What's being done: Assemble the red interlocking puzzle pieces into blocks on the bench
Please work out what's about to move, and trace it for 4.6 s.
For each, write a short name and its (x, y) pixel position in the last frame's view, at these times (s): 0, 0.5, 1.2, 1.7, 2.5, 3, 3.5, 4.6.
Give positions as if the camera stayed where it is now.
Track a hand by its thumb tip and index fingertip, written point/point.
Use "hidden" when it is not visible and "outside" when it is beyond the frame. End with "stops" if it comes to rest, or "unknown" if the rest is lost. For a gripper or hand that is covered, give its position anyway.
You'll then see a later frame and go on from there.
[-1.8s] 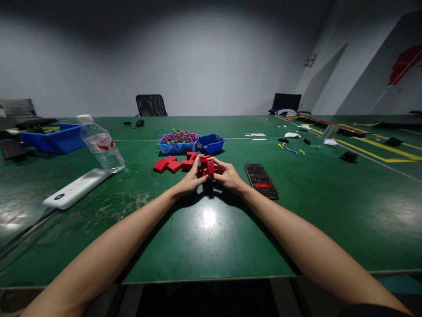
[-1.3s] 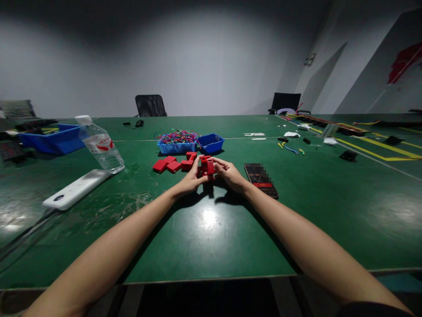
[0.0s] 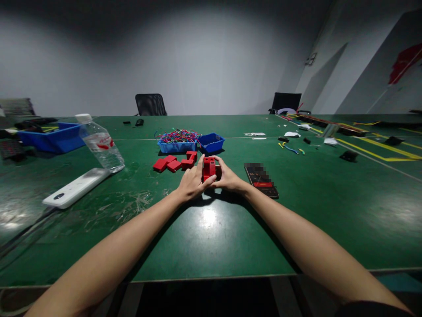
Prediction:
flat red puzzle piece: (174, 166) (172, 165) hidden hidden hidden (218, 174) (220, 168) (221, 160)
left hand: (214, 175)/(204, 156) (194, 166)/(176, 158) (202, 180)/(207, 172) (206, 179)/(207, 162) (217, 184)/(208, 161) stops
right hand: (208, 188)/(209, 158) (206, 187)/(209, 158) (207, 192)/(206, 159) (207, 193)/(206, 160) (213, 189)/(208, 162) (215, 185)/(213, 171) (217, 173)/(220, 165) (216, 162)/(221, 158)

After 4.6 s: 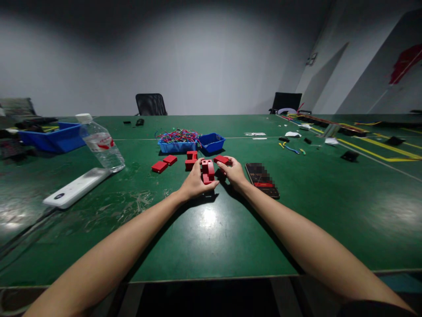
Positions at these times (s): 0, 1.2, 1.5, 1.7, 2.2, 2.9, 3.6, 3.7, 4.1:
flat red puzzle piece: (222, 160) (223, 161) (223, 160) (223, 161) (224, 165) (219, 161) (225, 172) (224, 172) (220, 177)
right hand: (217, 162)/(222, 158) (217, 159)/(222, 161) (217, 162)/(225, 155) (217, 159)/(224, 158) (222, 152)/(224, 160) (218, 163)/(222, 159) (226, 164)/(223, 159) (226, 165)/(222, 161) (214, 168)/(218, 163)

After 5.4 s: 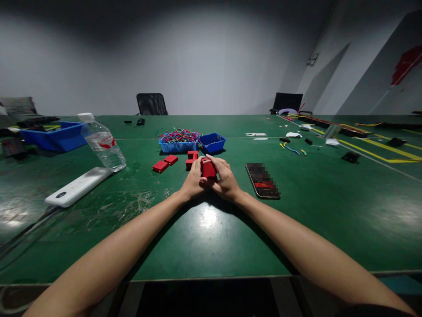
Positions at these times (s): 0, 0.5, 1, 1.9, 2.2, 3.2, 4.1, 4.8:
left hand: (212, 181)/(207, 157) (213, 181)/(210, 158) (215, 183)/(210, 159) (204, 180)/(198, 153) (198, 171)/(194, 160) (209, 165)/(208, 163) stops
right hand: (202, 179)/(206, 157) (207, 177)/(202, 156) (206, 174)/(209, 156) (208, 168)/(211, 161) (204, 186)/(212, 156) (205, 178)/(203, 163) (207, 180)/(203, 169) (202, 194)/(203, 163)

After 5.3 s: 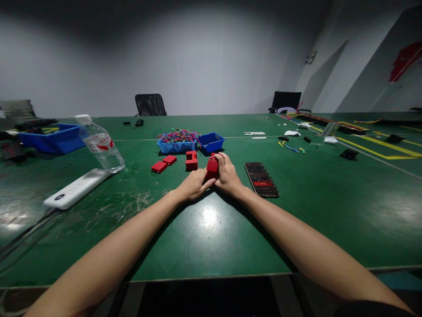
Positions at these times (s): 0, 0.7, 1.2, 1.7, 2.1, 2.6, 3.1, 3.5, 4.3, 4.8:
red interlocking block assembly: (212, 168) (226, 160) (230, 154) (239, 151) stops
red H-shaped puzzle piece: (191, 160) (191, 160) (191, 160) (191, 160) (191, 160) (194, 160) (199, 164) (188, 159) (186, 157) (210, 165)
left hand: (215, 180)/(215, 175) (213, 185)/(215, 177) (214, 185)/(215, 178) (214, 185)/(215, 178) (214, 185)/(215, 178) (200, 173)/(191, 159) (204, 172)/(201, 169) (190, 158)/(187, 159) (192, 157)/(188, 159) (208, 177)/(212, 169)
right hand: (214, 178)/(213, 156) (222, 164)/(223, 154) (219, 170)/(217, 165) (225, 169)/(226, 160) (221, 173)/(219, 171) (220, 173)/(219, 172) (220, 173)/(219, 172) (220, 173)/(220, 172) (220, 174)/(219, 172) (212, 165)/(213, 171)

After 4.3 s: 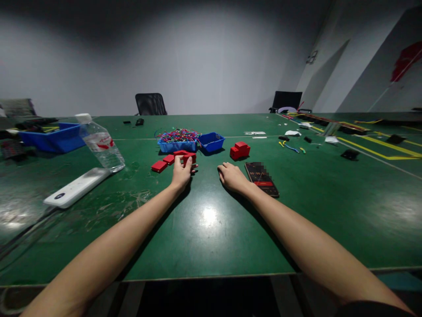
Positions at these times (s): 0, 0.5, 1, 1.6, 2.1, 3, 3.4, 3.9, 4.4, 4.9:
red H-shaped puzzle piece: (185, 157) (210, 165) (210, 165) (211, 169) (210, 171) stops
left hand: (191, 157)/(188, 158) (208, 176)/(212, 168) (206, 180)/(206, 167) (209, 172)/(207, 173) (207, 170)/(209, 177) (204, 169)/(208, 173) (207, 169)/(210, 175) (208, 170)/(209, 178) (205, 170)/(208, 172) (205, 169)/(208, 174)
right hand: (220, 173)/(219, 172) (212, 164)/(213, 170) (212, 169)/(212, 170) (211, 171)/(210, 172) (210, 171)/(214, 180) (209, 170)/(212, 181) (210, 169)/(208, 174) stops

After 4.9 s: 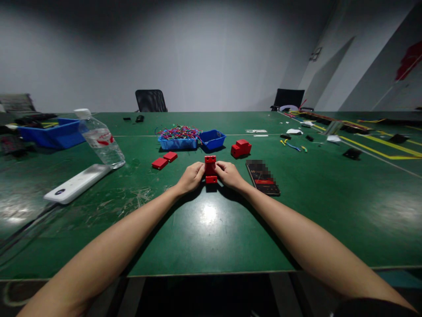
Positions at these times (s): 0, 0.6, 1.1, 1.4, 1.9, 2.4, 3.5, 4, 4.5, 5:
red H-shaped puzzle piece: (210, 169) (211, 168) (211, 168) (211, 167) (213, 163) (211, 162) (208, 158) (206, 160) (208, 166) (208, 165)
left hand: (206, 165)/(209, 171) (206, 165)/(209, 170) (206, 164)/(207, 171) (207, 164)/(209, 173) (213, 170)/(213, 175) (213, 171)/(210, 165) (209, 167)/(201, 155) (204, 167)/(202, 158) (203, 173)/(204, 163) (209, 172)/(206, 158)
right hand: (212, 165)/(209, 171) (213, 165)/(208, 168) (213, 166)/(208, 168) (212, 164)/(211, 171) (214, 159)/(216, 170) (216, 155)/(213, 158) (217, 154)/(214, 162) (212, 170)/(212, 162) (215, 174)/(211, 162) (209, 176)/(211, 166)

